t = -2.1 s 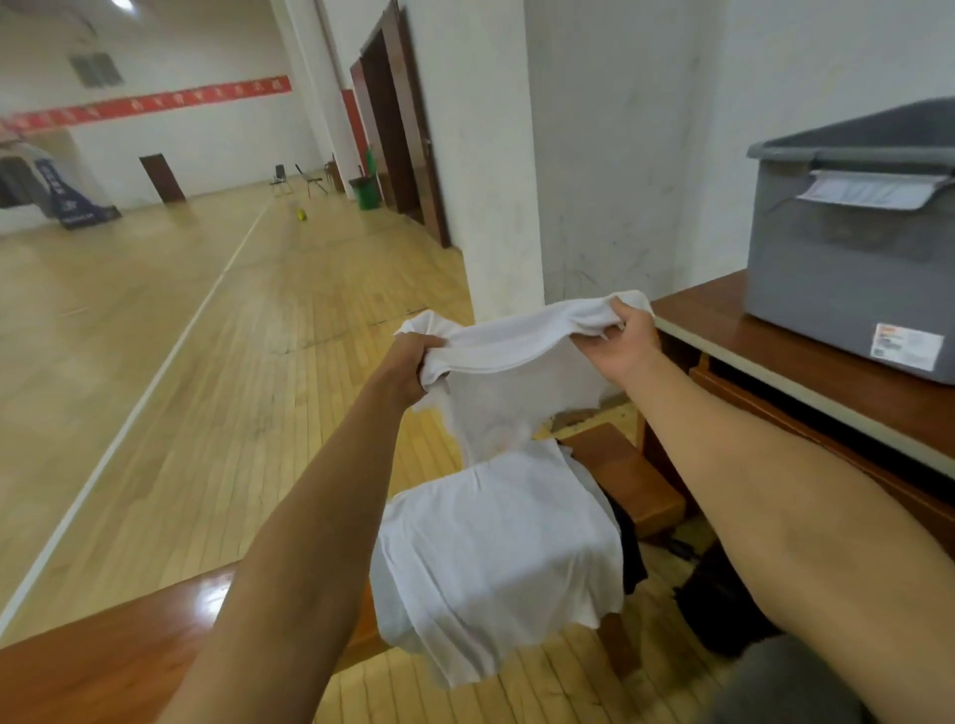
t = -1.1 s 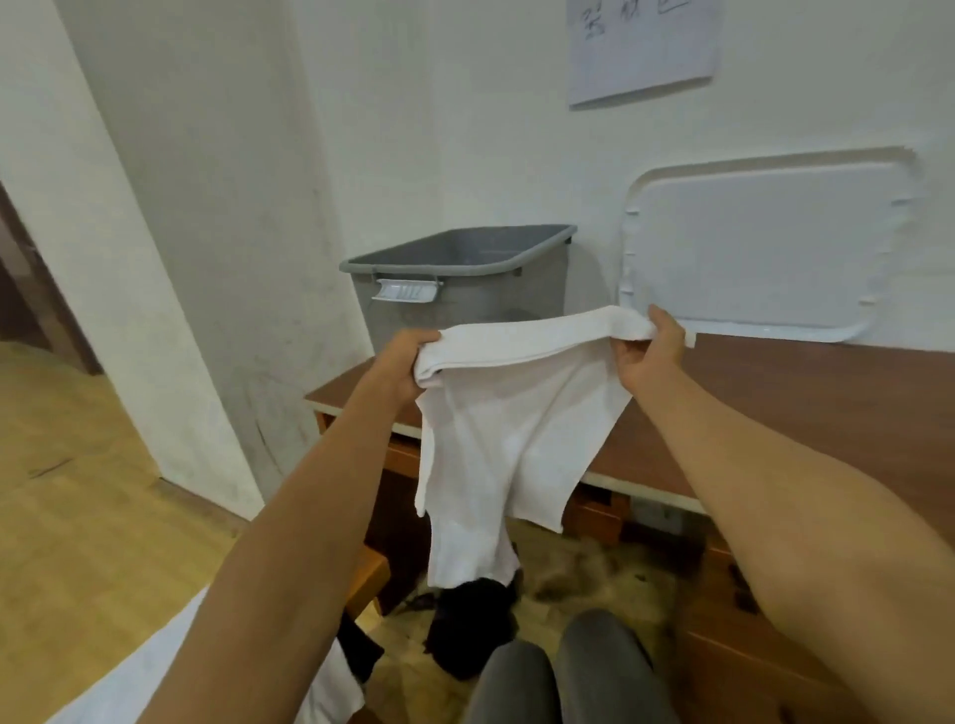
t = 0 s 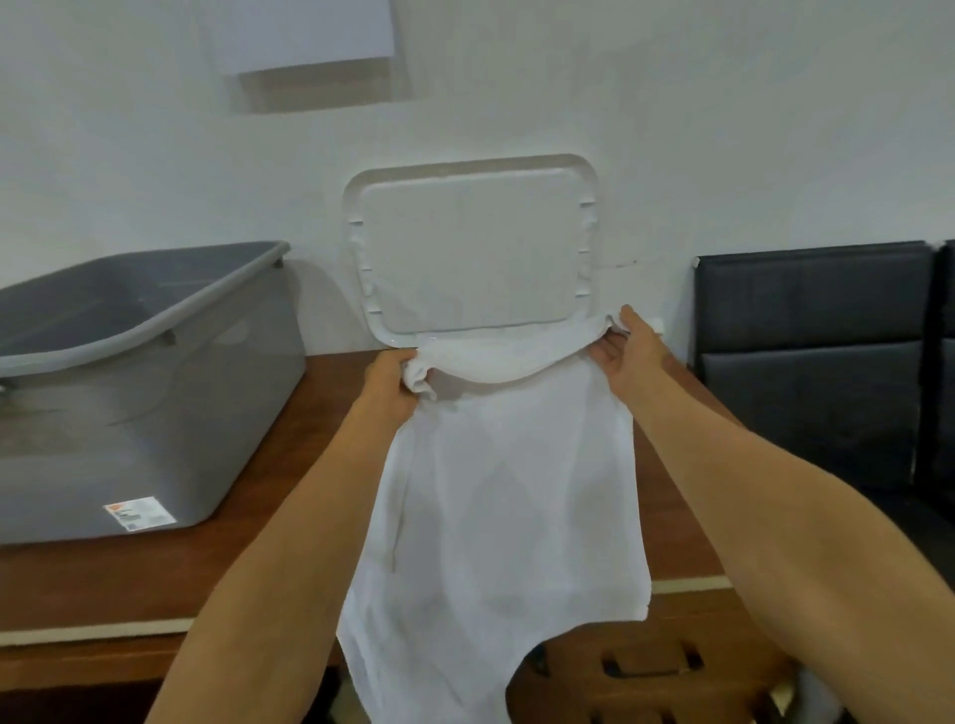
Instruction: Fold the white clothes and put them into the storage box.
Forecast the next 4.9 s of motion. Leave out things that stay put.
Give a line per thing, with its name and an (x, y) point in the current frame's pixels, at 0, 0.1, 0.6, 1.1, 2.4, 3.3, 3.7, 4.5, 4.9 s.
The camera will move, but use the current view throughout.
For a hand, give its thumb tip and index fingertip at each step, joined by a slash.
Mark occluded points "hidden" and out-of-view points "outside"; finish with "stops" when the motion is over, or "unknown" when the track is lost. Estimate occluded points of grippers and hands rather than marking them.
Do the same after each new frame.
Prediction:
white sleeveless shirt: (507, 515) (505, 512) (475, 506) (475, 508) (471, 515) (470, 512) (466, 507) (457, 516) (453, 528)
left hand: (418, 364)/(429, 360) (409, 366)/(412, 359) (375, 355)/(376, 361) (369, 354)/(360, 360) (421, 384)/(415, 372) (408, 381)/(397, 377) (442, 416)/(438, 409) (368, 476)/(350, 459) (357, 481)/(349, 456)
right hand: (615, 307)/(604, 317) (603, 311)/(596, 321) (553, 336)/(551, 344) (522, 368)/(524, 350) (492, 376)/(514, 360) (495, 372)/(521, 357) (500, 411)/(511, 413) (512, 459)/(535, 432) (504, 461)/(529, 439)

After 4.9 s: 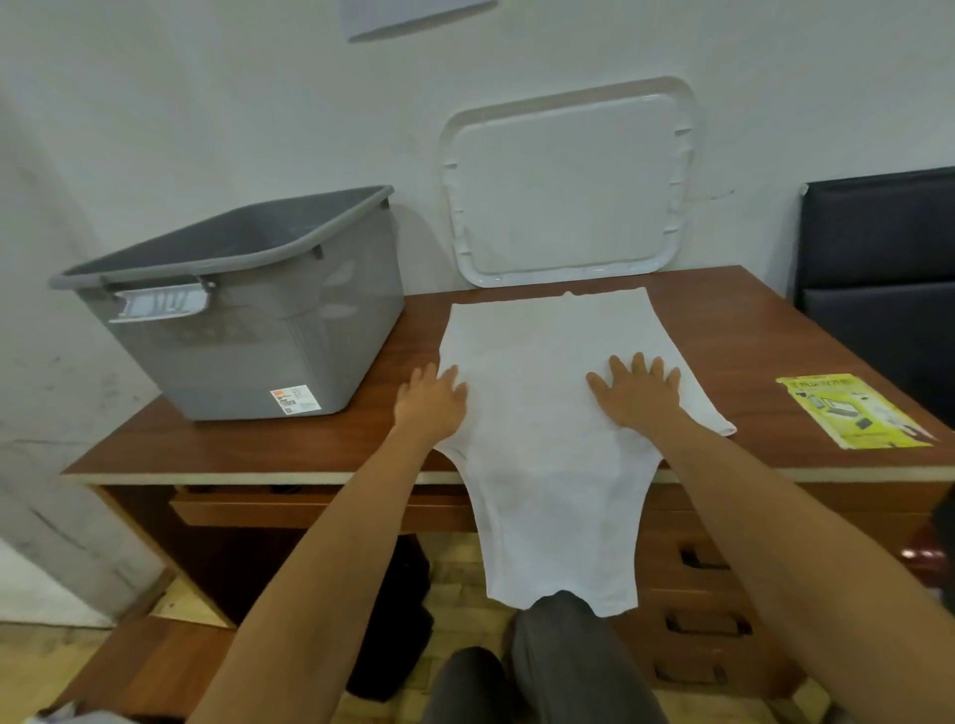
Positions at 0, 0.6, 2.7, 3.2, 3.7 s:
white sleeveless shirt: (545, 433) (558, 432) (543, 373) stops
left hand: (462, 385)/(453, 368) (480, 419)/(473, 403) (493, 333)/(493, 335) (479, 338)/(485, 347) (471, 305)/(482, 314)
right hand: (593, 375)/(616, 360) (635, 392)/(653, 400) unknown

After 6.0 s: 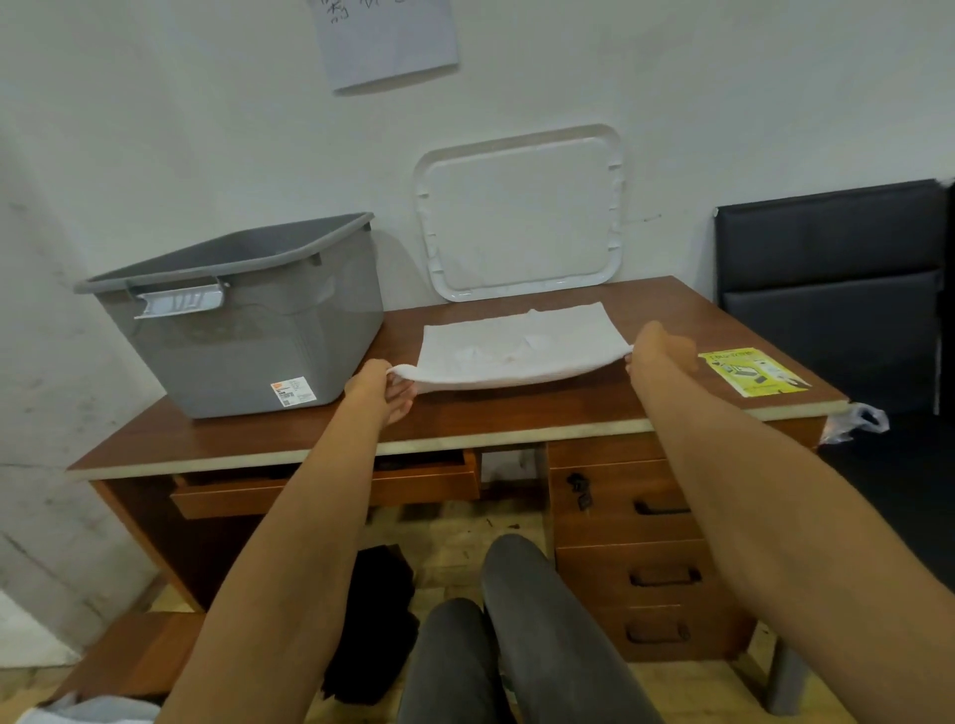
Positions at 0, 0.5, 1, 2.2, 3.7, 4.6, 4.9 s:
white sleeveless shirt: (515, 351) (512, 344) (514, 331) (512, 341) (507, 353) stops
left hand: (394, 377)/(398, 377) (394, 337)/(403, 340) (404, 306)/(415, 310) (429, 321)/(429, 322) (473, 355)/(457, 346) (406, 373)/(384, 362) (393, 374)/(386, 379)
right hand: (649, 332)/(646, 345) (631, 305)/(625, 303) (612, 282)/(608, 285) (583, 296)/(597, 288) (481, 354)/(482, 342) (395, 408)/(403, 385) (429, 402)/(428, 392)

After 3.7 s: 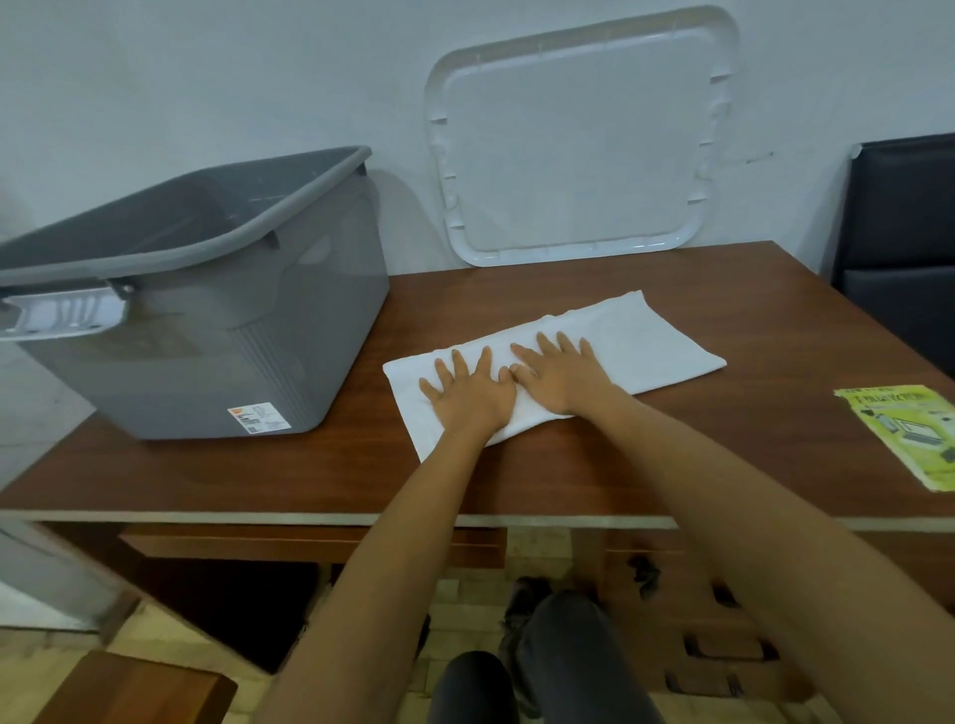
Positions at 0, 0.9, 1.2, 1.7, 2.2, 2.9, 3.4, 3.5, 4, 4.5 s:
white sleeveless shirt: (549, 363) (557, 370) (557, 369) (581, 369) (576, 365) (617, 357) (616, 364) (612, 363) (569, 363) (543, 373)
left hand: (503, 367)/(481, 347) (412, 390)/(384, 367) (396, 389)/(386, 393) (431, 336)/(404, 315) (517, 284)/(525, 289) (608, 283)/(610, 282) (624, 318)/(633, 277) (619, 315)/(627, 288) (570, 345)/(537, 319) (529, 351)/(497, 327)
right hand: (514, 366)/(515, 342) (394, 456)/(407, 411) (442, 444)/(440, 428) (514, 384)/(508, 378) (604, 340)/(598, 346) (688, 342)/(683, 345) (708, 335)/(711, 332) (678, 324)/(680, 316) (580, 338)/(624, 318) (566, 353)/(583, 326)

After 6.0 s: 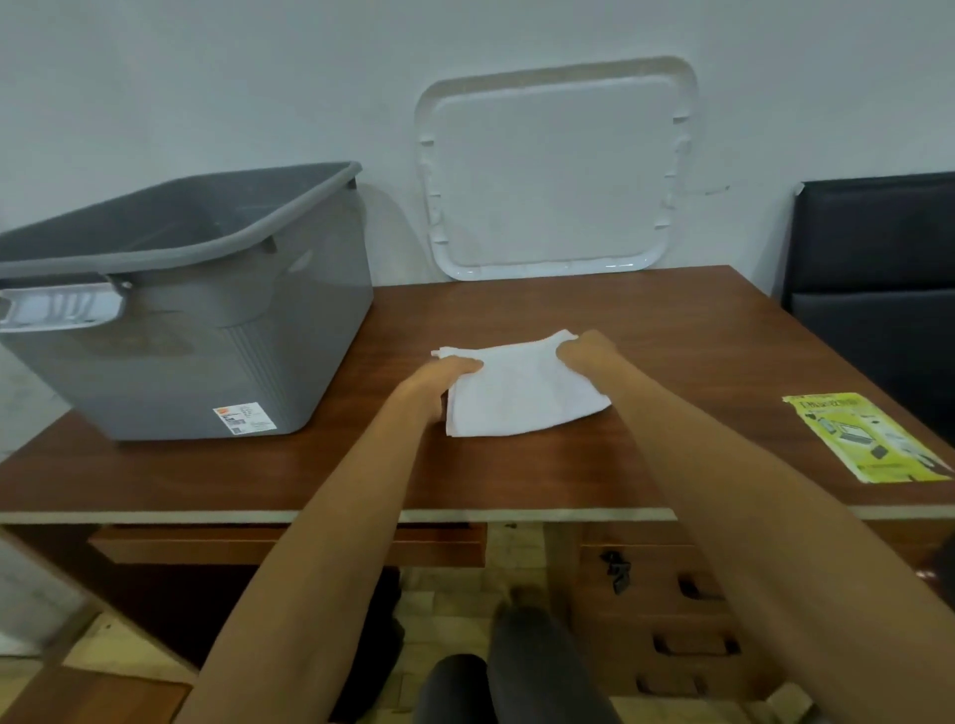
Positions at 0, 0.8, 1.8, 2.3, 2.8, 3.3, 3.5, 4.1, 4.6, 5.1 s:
white sleeveless shirt: (519, 388) (487, 188) (230, 69) (208, 163) (242, 247) (258, 269) (256, 266) stops
left hand: (487, 371)/(475, 375) (440, 184)/(431, 202) (170, 64)/(179, 80) (168, 167)/(183, 171) (204, 254)/(217, 260) (212, 283)/(204, 268) (260, 280)/(265, 262) (264, 294)/(256, 276) (262, 295)/(257, 280) (253, 235)/(250, 233)
right hand: (569, 347)/(582, 349) (532, 157)/(544, 166) (285, 46)/(297, 59) (252, 142)/(261, 154) (276, 230)/(301, 242) (293, 269)/(319, 276) (277, 266)/(292, 242) (278, 293)/(310, 284) (276, 292)/(309, 286) (264, 247)/(278, 229)

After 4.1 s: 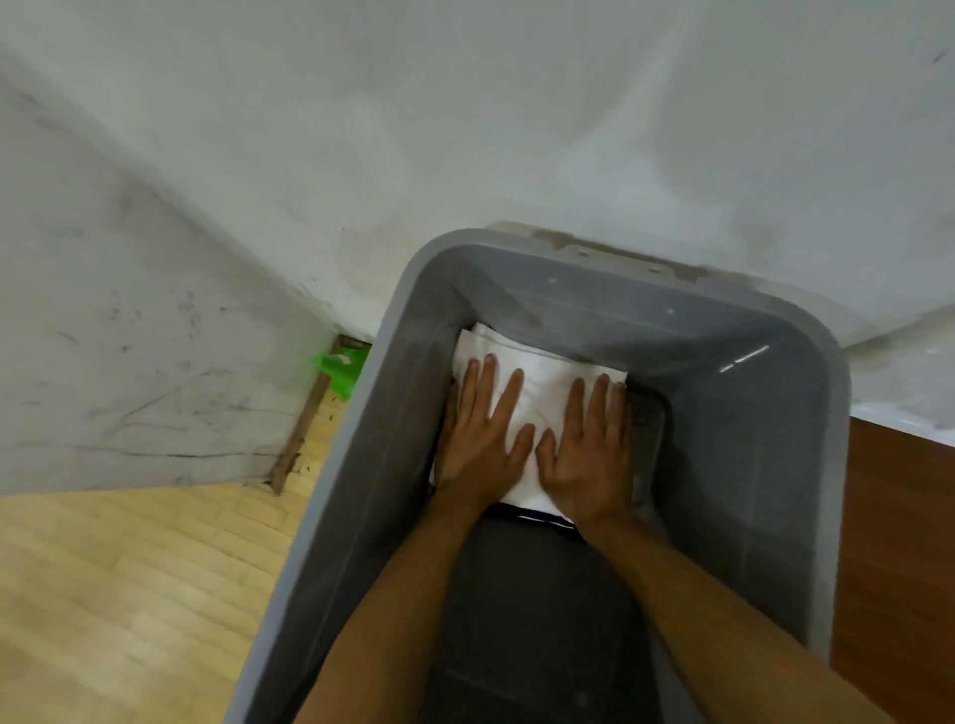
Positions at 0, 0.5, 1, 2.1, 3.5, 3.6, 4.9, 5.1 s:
left hand: (527, 427)/(510, 372) (524, 425)/(510, 375) (578, 480)/(556, 424) outside outside outside outside outside
right hand: (548, 429)/(585, 389) (547, 431)/(582, 391) (593, 506)/(607, 430) (786, 714)/(813, 661) outside outside outside outside

